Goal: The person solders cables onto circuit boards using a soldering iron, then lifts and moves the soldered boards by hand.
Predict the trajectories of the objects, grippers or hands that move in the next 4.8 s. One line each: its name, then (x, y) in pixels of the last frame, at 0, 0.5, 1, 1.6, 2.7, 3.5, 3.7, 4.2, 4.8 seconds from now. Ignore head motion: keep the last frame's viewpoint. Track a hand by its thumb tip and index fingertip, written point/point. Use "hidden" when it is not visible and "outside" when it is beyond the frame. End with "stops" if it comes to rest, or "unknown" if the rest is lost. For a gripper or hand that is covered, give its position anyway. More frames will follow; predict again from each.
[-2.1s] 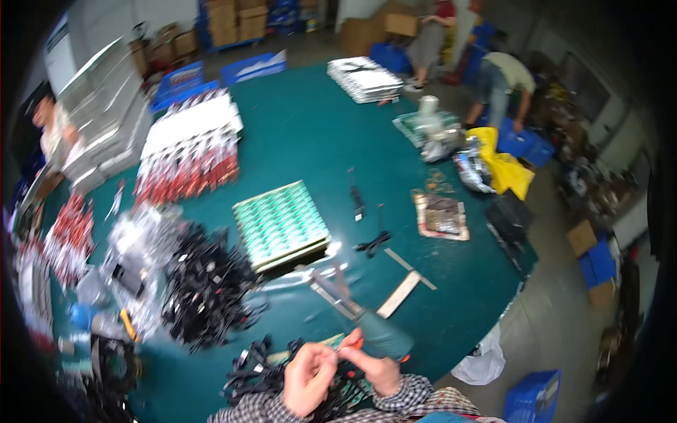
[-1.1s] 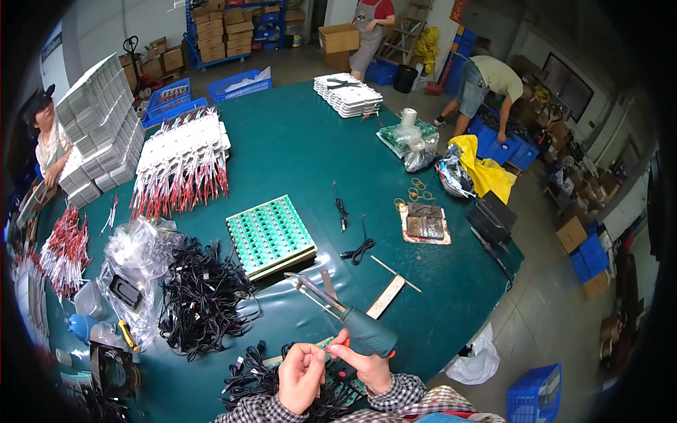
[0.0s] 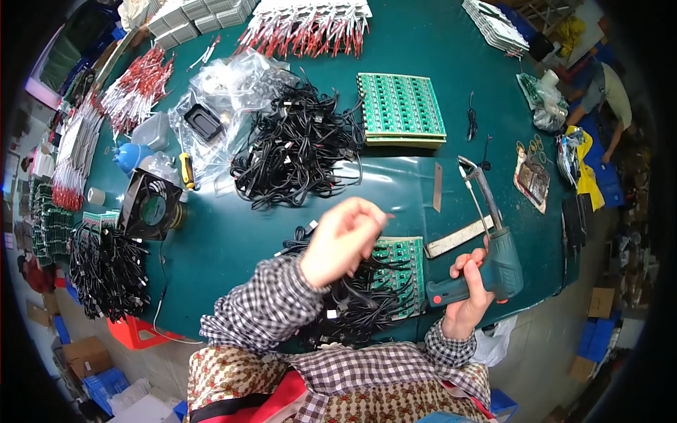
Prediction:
green soldering gun: (501, 245) (469, 247) (453, 250) (462, 249) (500, 262) (496, 273) (493, 263) (469, 256) (474, 264)
black USB cable: (365, 235) (369, 270) (387, 274) (389, 274) (351, 244) (376, 272) (394, 258) (399, 279) (402, 289)
left hand: (383, 215)/(383, 220) (390, 258)/(385, 258) (407, 275)/(401, 272) (406, 277)/(406, 269) (372, 246)/(365, 243) (390, 274)/(384, 267) (409, 263)/(402, 258) (418, 279)/(411, 269) (426, 295)/(421, 290)
right hand: (469, 262)/(487, 234) (430, 265)/(440, 254) (417, 265)/(424, 258) (425, 265)/(430, 261) (471, 274)/(484, 248) (492, 285)/(479, 262) (489, 281)/(478, 258) (434, 269)/(439, 266) (439, 282)/(447, 271)

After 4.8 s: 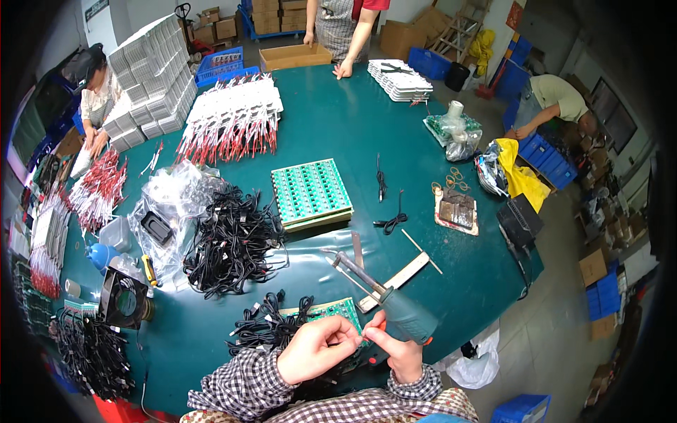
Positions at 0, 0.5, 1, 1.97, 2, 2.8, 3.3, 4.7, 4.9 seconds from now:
green soldering gun: (398, 307) (398, 312) (437, 305) (448, 316) (447, 316) (441, 324) (439, 319) (425, 340) (431, 335)
black USB cable: (336, 343) (340, 353) (305, 327) (308, 310) (309, 310) (328, 316) stops
left hand: (358, 343)/(355, 340) (360, 351)/(354, 344) (326, 325)/(320, 325) (325, 311)/(319, 310) (326, 312)/(320, 311) (334, 316)/(329, 315) stops
right hand: (369, 330)/(374, 319) (371, 337)/(376, 329) (431, 318)/(421, 301) (447, 331)/(431, 320) (447, 331)/(432, 319) (439, 338)/(426, 329) (437, 335)/(425, 322) (416, 359)/(410, 356) (424, 353)/(414, 343)

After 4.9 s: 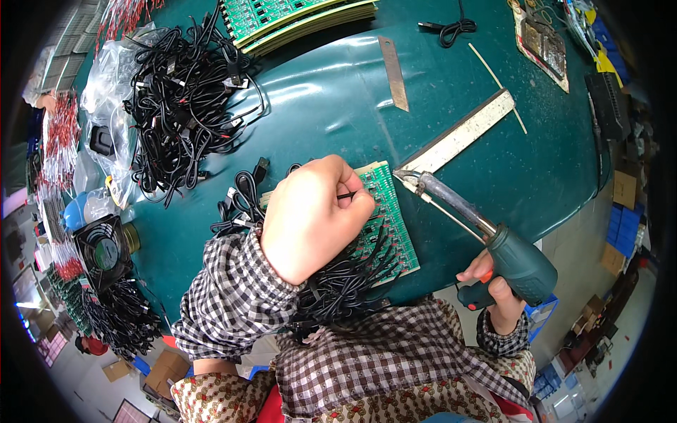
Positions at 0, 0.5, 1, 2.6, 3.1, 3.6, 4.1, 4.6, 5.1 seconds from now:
green soldering gun: (508, 249) (492, 251) (489, 253) (488, 259) (482, 257) (480, 257) (492, 255) (502, 247) (502, 224)
right hand: (494, 284)/(478, 247) (479, 290)/(467, 272) (454, 294)/(469, 248) (457, 299)/(472, 247) (454, 299)/(468, 248) (453, 297)/(467, 246) (465, 292)/(465, 273) (489, 283)/(473, 262) (498, 243)/(483, 220)

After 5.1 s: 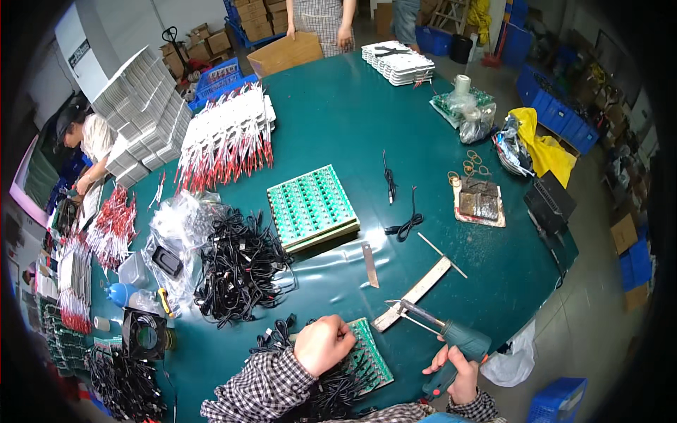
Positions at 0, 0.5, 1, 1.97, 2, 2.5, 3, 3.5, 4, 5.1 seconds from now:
green soldering gun: (455, 334) (473, 332) (469, 337) (447, 362) (447, 362) (447, 366) (444, 366) (445, 367) (450, 364) (478, 329)
black USB cable: (341, 336) (338, 322) (316, 320) (316, 319) (316, 319) (316, 319) (315, 319) (315, 319) (315, 319) (315, 325)
left hand: (350, 332)/(341, 332) (345, 321)/(338, 319) (350, 333)/(345, 329) (355, 333)/(346, 329) (355, 333)/(346, 329) (356, 332)/(347, 329) (355, 333)/(347, 329) (355, 333)/(347, 329) (355, 333)/(347, 329) (275, 301)/(274, 291)
right hand: (453, 347)/(442, 337) (471, 342)/(454, 332) (471, 350)/(450, 339) (438, 383)/(432, 379) (438, 383)/(432, 379) (426, 394)/(430, 367) (424, 396)/(428, 374) (425, 397)/(428, 374) (427, 391)/(432, 371) (475, 345)/(463, 327)

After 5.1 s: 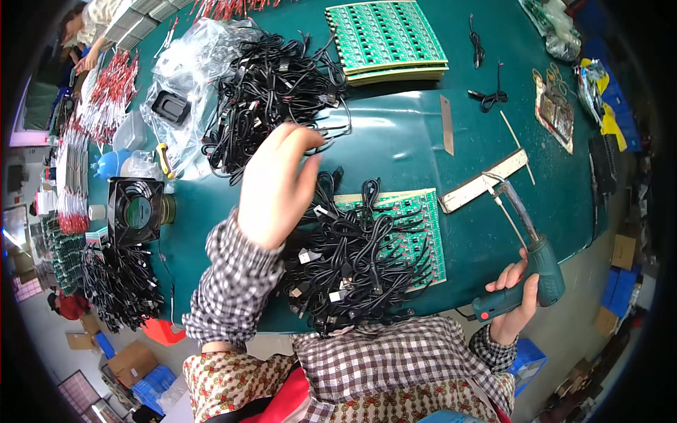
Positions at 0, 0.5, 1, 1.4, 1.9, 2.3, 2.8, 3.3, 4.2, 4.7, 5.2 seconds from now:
green soldering gun: (541, 256) (549, 257) (551, 253) (552, 239) (515, 209) (515, 197) (495, 176) (498, 178) (499, 217) (505, 199) (532, 214)
black USB cable: hidden hidden (252, 40) (307, 163) (427, 251) (449, 239) (427, 219) (417, 220) (427, 232) (423, 242) (365, 200)
left hand: (314, 157)/(316, 142) (301, 112)/(294, 98) (256, 28)/(255, 30) (371, 130)/(368, 115) (434, 258)/(437, 247) (442, 247)/(444, 240) (415, 225)/(416, 218) (417, 227)/(413, 219) (432, 232)/(432, 225) (431, 244)/(435, 238) (356, 193)/(362, 189)
right hand: (536, 273)/(524, 246) (545, 271)/(532, 244) (549, 268)/(536, 241) (546, 259)/(532, 224) (470, 241)/(488, 203) (463, 234)/(483, 200) (446, 211)/(459, 197) (444, 219)/(458, 193) (445, 228)/(461, 217) (455, 231)/(472, 212) (478, 232)/(497, 215)

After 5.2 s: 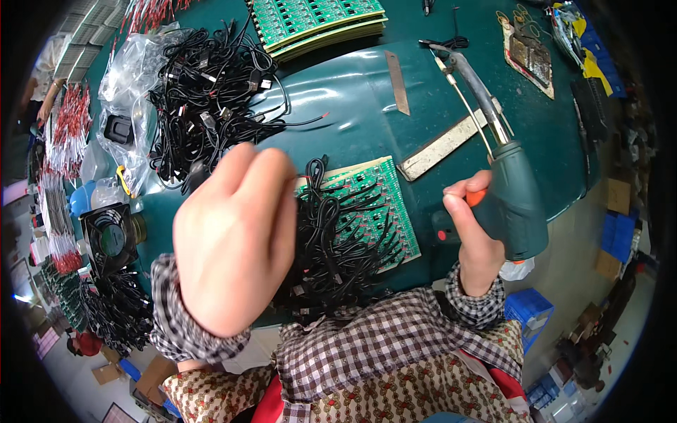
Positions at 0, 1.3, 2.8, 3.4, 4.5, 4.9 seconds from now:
green soldering gun: (512, 174) (496, 234) (476, 242) (479, 242) (491, 237) (489, 239)
black USB cable: (291, 196) (343, 172) (345, 173) (344, 173) (339, 174) (348, 184)
left hand: (281, 189)/(285, 185) (352, 178)/(349, 176) (353, 177)/(347, 175) (355, 179)/(346, 176) (361, 176)/(351, 174) (361, 184)/(351, 176)
right hand: (447, 202)/(468, 181) (485, 267)/(468, 237) (449, 276)/(459, 230) (450, 278)/(462, 229) (481, 267)/(464, 235) (480, 269)/(459, 252)

